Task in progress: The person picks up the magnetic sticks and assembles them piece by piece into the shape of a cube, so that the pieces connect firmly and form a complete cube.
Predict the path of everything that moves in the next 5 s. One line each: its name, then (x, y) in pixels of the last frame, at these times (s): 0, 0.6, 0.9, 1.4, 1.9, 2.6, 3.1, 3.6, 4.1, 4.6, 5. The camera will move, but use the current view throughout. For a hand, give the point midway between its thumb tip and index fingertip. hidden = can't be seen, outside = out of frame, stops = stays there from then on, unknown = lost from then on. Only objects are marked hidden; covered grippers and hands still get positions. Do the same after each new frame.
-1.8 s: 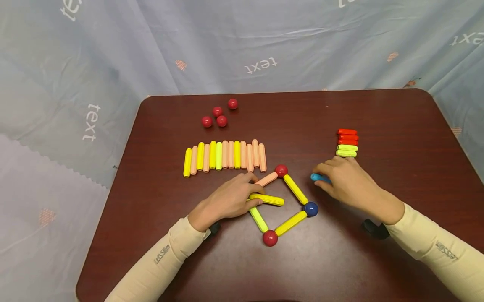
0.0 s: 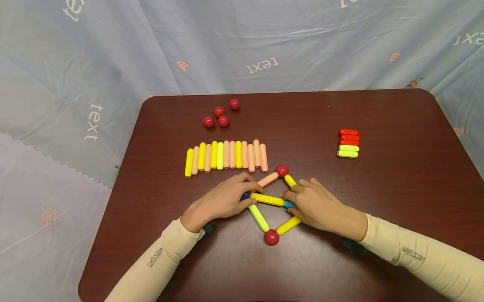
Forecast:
long yellow magnetic stick: (189, 163) (189, 163) (189, 163) (189, 163) (189, 166) (182, 161) (238, 154) (254, 165) (254, 167) (252, 169) (248, 171)
left hand: (249, 198) (240, 194) (242, 186) (244, 181) (184, 147) (175, 150) (228, 153) (243, 166) (245, 168) (244, 170) (242, 174)
right hand: (276, 206) (277, 205) (276, 207) (276, 197) (282, 174) (282, 174) (280, 174) (282, 173) (282, 174) (280, 175) (276, 177)

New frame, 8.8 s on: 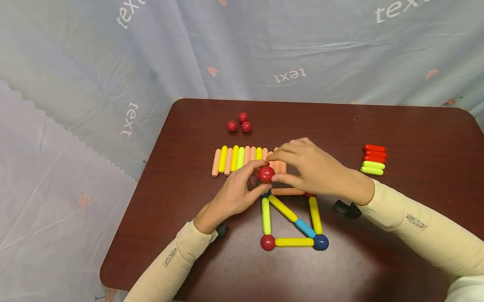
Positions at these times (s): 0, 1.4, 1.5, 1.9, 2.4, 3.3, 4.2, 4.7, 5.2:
long yellow magnetic stick: (266, 185) (266, 187) (265, 187) (266, 186) (268, 186) (264, 185) (253, 180) stops
red magnetic ball: (266, 174) (263, 175) (263, 174) (264, 174) (265, 174) (260, 174) (247, 170) stops
long peach magnetic stick: (283, 166) (291, 176) (291, 174) (316, 173) (319, 180) (311, 183) (300, 183) stops
left hand: (259, 176) (258, 176) (258, 176) (260, 174) (261, 174) (256, 174) (244, 171) stops
right hand: (260, 173) (279, 173) (281, 172) (304, 171) (307, 180) (298, 187) (296, 174) (251, 133) (239, 133)

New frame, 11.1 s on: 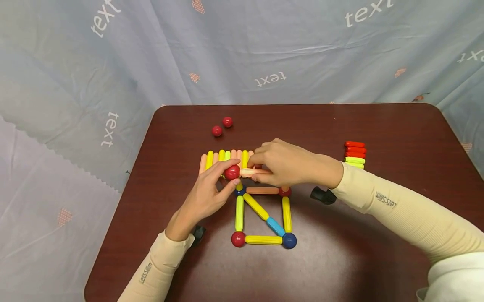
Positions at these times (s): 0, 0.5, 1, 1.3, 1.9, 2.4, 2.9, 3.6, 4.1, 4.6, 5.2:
long peach magnetic stick: (257, 173) (258, 172) (260, 173) (260, 173) (260, 173) (260, 173) (260, 173) (260, 173) (260, 173) (260, 173) (262, 163)
long peach magnetic stick: (258, 166) (258, 166) (258, 166) (258, 166) (257, 167) (273, 150) (264, 171) (269, 162) (273, 153) (279, 148) (257, 186)
right hand: (243, 175) (244, 174) (251, 160) (259, 155) (254, 180) (263, 155) (253, 172) (257, 167) (259, 160) (265, 154) (252, 185)

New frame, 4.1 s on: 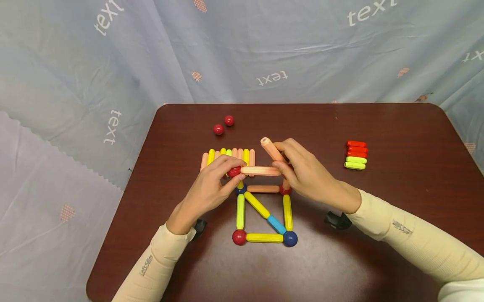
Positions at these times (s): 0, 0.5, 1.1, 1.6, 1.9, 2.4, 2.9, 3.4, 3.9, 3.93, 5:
long peach magnetic stick: (274, 152) (280, 147) (258, 184) (251, 179) (251, 177) (248, 177) (253, 177) stops
short lime magnetic stick: (355, 165) (355, 165) (355, 165) (355, 165) (355, 165) (355, 165) (355, 165) (355, 165) (355, 165) (355, 165) (301, 188)
right hand: (260, 159) (266, 153) (253, 184) (247, 181) (245, 180) (241, 179) (252, 174) (272, 167) (318, 156) (322, 158) (291, 191)

